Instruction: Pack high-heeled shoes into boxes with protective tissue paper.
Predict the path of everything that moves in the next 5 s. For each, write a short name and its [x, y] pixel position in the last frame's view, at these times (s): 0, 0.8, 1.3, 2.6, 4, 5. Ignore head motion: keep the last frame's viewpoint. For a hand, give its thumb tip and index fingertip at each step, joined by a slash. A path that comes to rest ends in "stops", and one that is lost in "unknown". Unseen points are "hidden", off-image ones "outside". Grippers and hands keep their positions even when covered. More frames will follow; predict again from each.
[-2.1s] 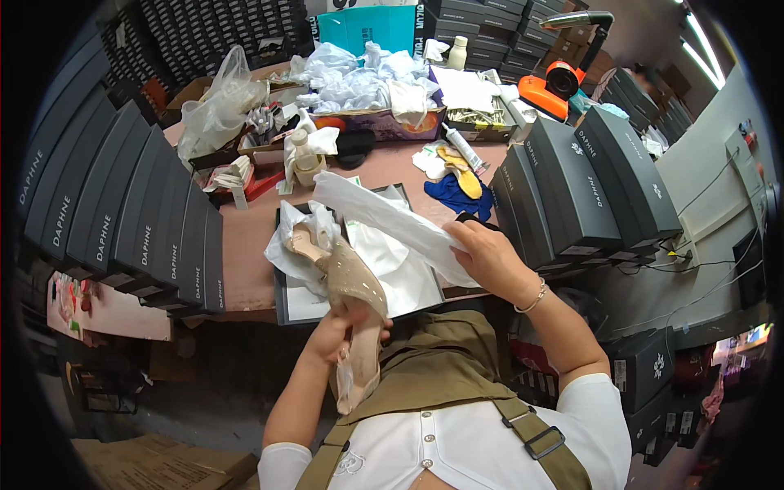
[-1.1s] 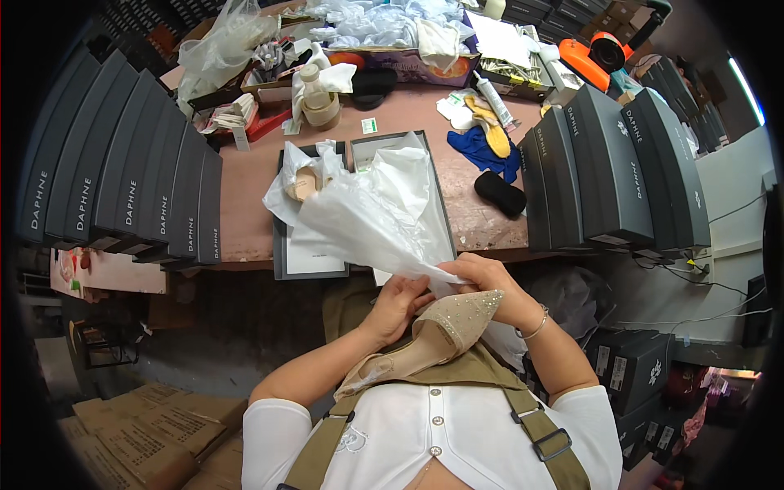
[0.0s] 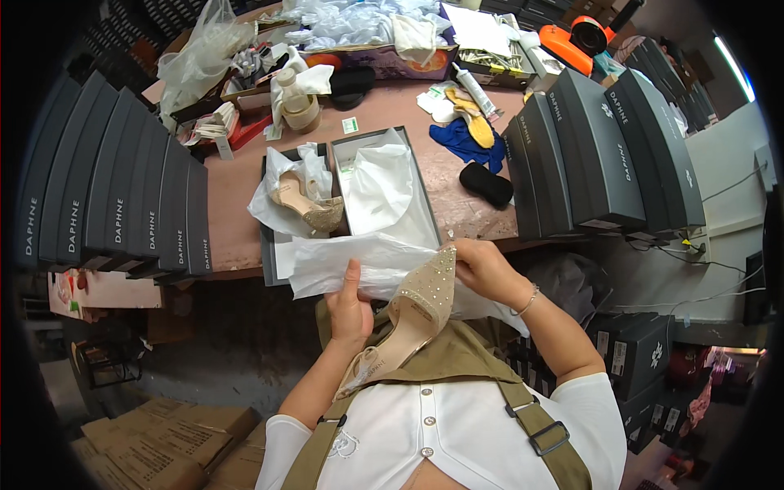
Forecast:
gold glitter high-heeled shoe: [408, 318] [402, 321] [394, 314] [359, 349] [371, 291] [417, 326]
white tissue paper sheet: [374, 267] [375, 250] [375, 251] [401, 287] [398, 218] [390, 260]
left hand: [357, 263]/[351, 249] [392, 280]/[392, 262] [396, 300]/[392, 267] [362, 285]/[378, 261] [366, 233]/[352, 211] [385, 267]/[366, 224]
right hand: [448, 269]/[439, 255] [440, 287]/[434, 264] [439, 262]/[426, 248] [421, 312]/[414, 299] [424, 219]/[428, 214] [406, 304]/[400, 277]

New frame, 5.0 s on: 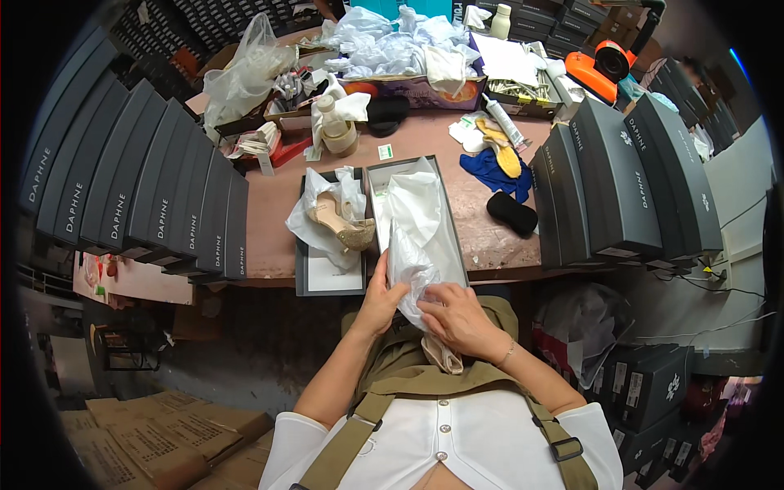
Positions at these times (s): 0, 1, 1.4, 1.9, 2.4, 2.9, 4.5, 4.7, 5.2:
gold glitter high-heeled shoe: [435, 343] [438, 307] [440, 304] [425, 280] [442, 238] [427, 245] [479, 212] [479, 212] [467, 213]
gold glitter high-heeled shoe: [338, 222] [338, 222] [338, 222] [338, 222] [332, 208] [376, 260] [388, 296] [338, 241] [344, 204]
white tissue paper sheet: [414, 279] [423, 245] [424, 238] [397, 215] [421, 177] [426, 308] [494, 247] [488, 256] [477, 272]
black shoe brush: [512, 213] [512, 213] [512, 213] [512, 213] [512, 213] [512, 213] [387, 224] [463, 214] [498, 196]
left hand: [409, 286]/[394, 245] [417, 268]/[403, 233] [427, 263]/[411, 227] [401, 244]/[380, 211] [323, 228]/[334, 212] [381, 249]/[393, 247] [401, 268]/[402, 254] [350, 231]/[349, 225] [426, 223]/[429, 209]
right hand: [426, 321]/[422, 296] [433, 267]/[440, 234] [449, 262]/[445, 232] [440, 276]/[418, 261] [449, 251]/[442, 227] [430, 267]/[418, 250] [413, 272]/[392, 238] [470, 248]/[467, 218] [483, 232]/[493, 203]

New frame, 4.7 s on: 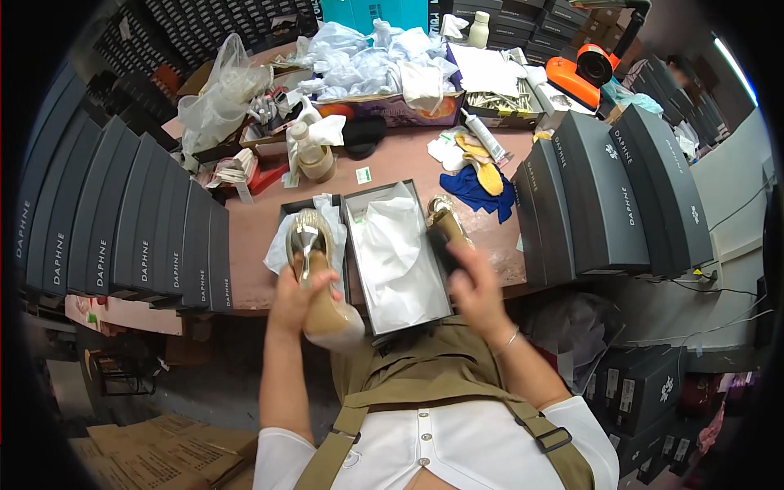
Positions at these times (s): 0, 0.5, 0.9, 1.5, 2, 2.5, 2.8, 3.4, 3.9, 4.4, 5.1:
gold glitter high-heeled shoe: [446, 225] [448, 245] [401, 300] [344, 296] [445, 286] [512, 258] [508, 261] [477, 336] [423, 278] [448, 256] hidden
gold glitter high-heeled shoe: [318, 279] [323, 237] [323, 237] [323, 237] [323, 237] [323, 237] [323, 237] [323, 237] [323, 237] [323, 237] [389, 303]
white tissue paper sheet: [471, 289] [460, 304] [406, 367] [344, 370] [437, 209] [522, 198] [517, 197] [447, 265] hidden hidden hidden
white fabric shoe bag: [396, 251] [396, 251] [396, 251] [396, 251] [396, 251] [405, 251] [365, 197] [399, 216] [422, 260] [449, 264] [474, 219]
black shoe brush: [443, 249] [479, 226] [422, 231] [446, 226] [457, 228] stops
left hand: [330, 270]/[329, 261] [406, 256]/[410, 239] [414, 289]/[421, 269] [371, 321]/[374, 306] [404, 275]/[410, 258] [380, 220]/[375, 224] [283, 121]/[283, 138] [384, 252]/[397, 220] [430, 346]/[454, 332] [472, 379]/[494, 367] [349, 321]/[353, 301]
right hand: [453, 278]/[449, 248] [466, 262]/[475, 228] [449, 271]/[440, 238] [459, 245]/[448, 224] [458, 346]/[439, 296] [532, 314]/[487, 281] [536, 319]/[485, 290] [538, 367]/[469, 313] [414, 279]/[395, 257] [432, 272]/[418, 256] [435, 293]/[406, 266]

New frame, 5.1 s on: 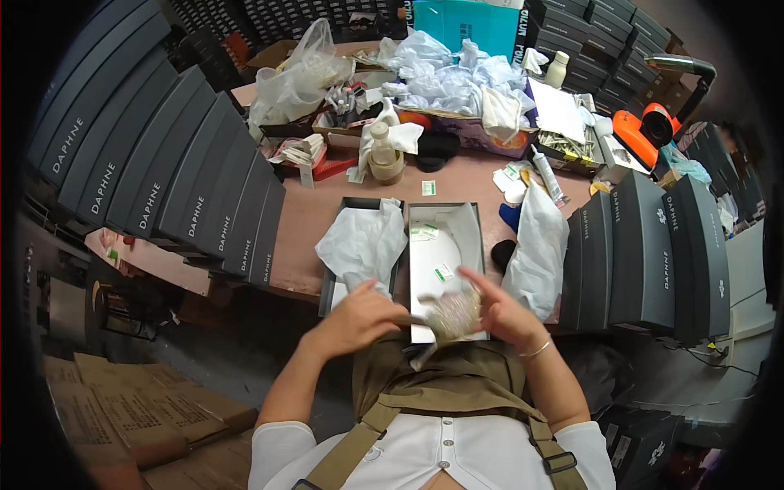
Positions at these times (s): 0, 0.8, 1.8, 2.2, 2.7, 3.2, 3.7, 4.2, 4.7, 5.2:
gold glitter high-heeled shoe: [435, 315] [434, 309] [441, 321] [441, 342] [442, 343] [503, 306] [487, 282] [477, 279] [450, 328] [479, 323]
white fabric shoe bag: [363, 245] [363, 245] [363, 245] [363, 245] [363, 245] [368, 254] [364, 252] [394, 241] [394, 265] [392, 240]
left hand: [392, 325]/[401, 306] [397, 324]/[411, 286] [428, 334]/[429, 296] [448, 354]/[449, 323] [430, 363]/[447, 329] [373, 217]/[361, 210] [389, 218]/[378, 214] [374, 267]/[375, 248] [372, 251]/[370, 221] [361, 198]/[362, 197]
right hand: [485, 315]/[459, 284] [482, 285]/[436, 294] [475, 294]/[434, 309] [455, 314]/[426, 323] [457, 314]/[425, 331] [564, 314]/[526, 313] [544, 288]/[508, 287] [530, 299]/[501, 289] [479, 326]/[467, 325] [494, 332]/[482, 323]

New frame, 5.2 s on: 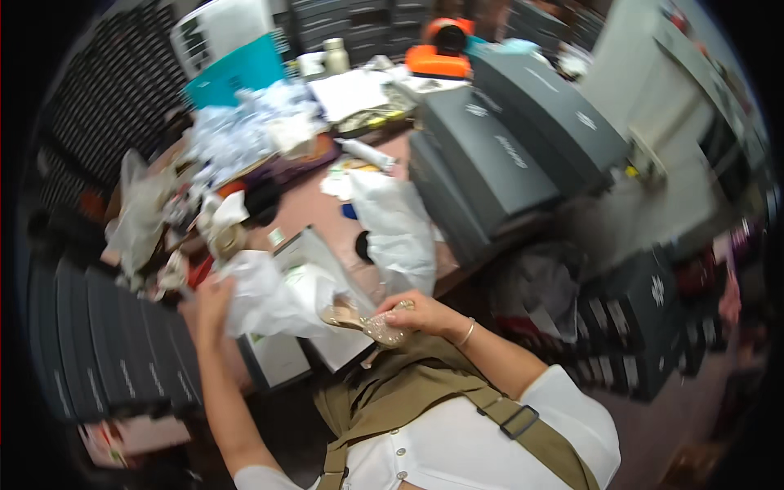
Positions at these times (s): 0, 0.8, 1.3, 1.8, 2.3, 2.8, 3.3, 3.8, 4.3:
gold glitter high-heeled shoe: [364, 322] [416, 294] [378, 278] [357, 267] [231, 335] hidden hidden hidden hidden
white fabric shoe bag: [394, 230] [394, 230] [394, 230] [394, 230] [394, 230] [394, 230] [394, 230] [394, 230] [427, 241]
white fabric shoe bag: [272, 296] [333, 263] [321, 272] [350, 254] [239, 309] [324, 307] [329, 324] [332, 311] [332, 311]
left hand: [225, 280]/[227, 278] [309, 274]/[304, 264] [324, 295]/[313, 275] [427, 356]/[429, 339] [252, 359]/[253, 342] [295, 344]/[275, 312] [306, 281]/[307, 263] [337, 295]/[342, 272] [328, 287]/[332, 280]
right hand: [387, 320]/[378, 317] [478, 271]/[435, 288] [433, 258]/[397, 271] [366, 289]/[343, 273] [332, 382]/[315, 366] [334, 315]/[324, 293] [339, 326]/[333, 308] [365, 314]/[349, 299] [405, 210]/[404, 208]

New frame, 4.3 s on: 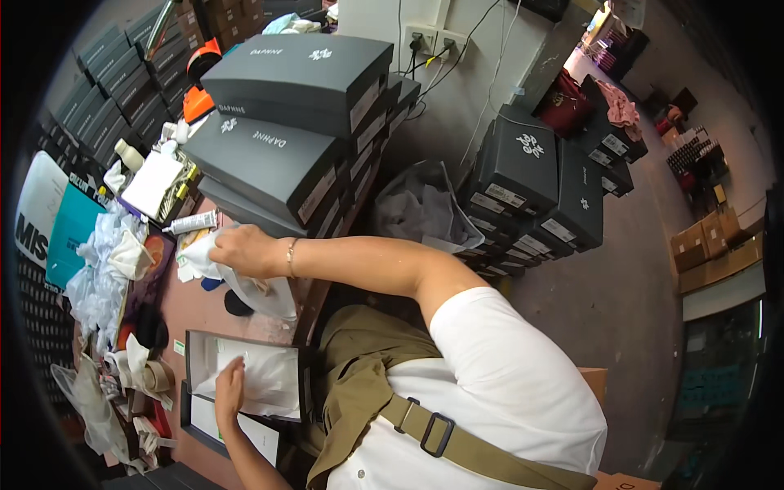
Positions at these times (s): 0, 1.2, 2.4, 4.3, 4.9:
white fabric shoe bag: [251, 279] [244, 312] [232, 381] hidden hidden
dark gray shoebox: [247, 374] [247, 374] [233, 382] [406, 86] hidden
dark gray shoebox lid: [233, 429] [233, 429] [196, 435] [395, 64] hidden
left hand: [235, 365]/[236, 356] [212, 327]/[204, 323] [232, 450]/[226, 442] [263, 388]/[230, 373] [270, 434]/[243, 432]
right hand: [224, 264]/[223, 263] [270, 312]/[258, 289] [225, 354]/[211, 334] [430, 59]/[428, 70] unknown

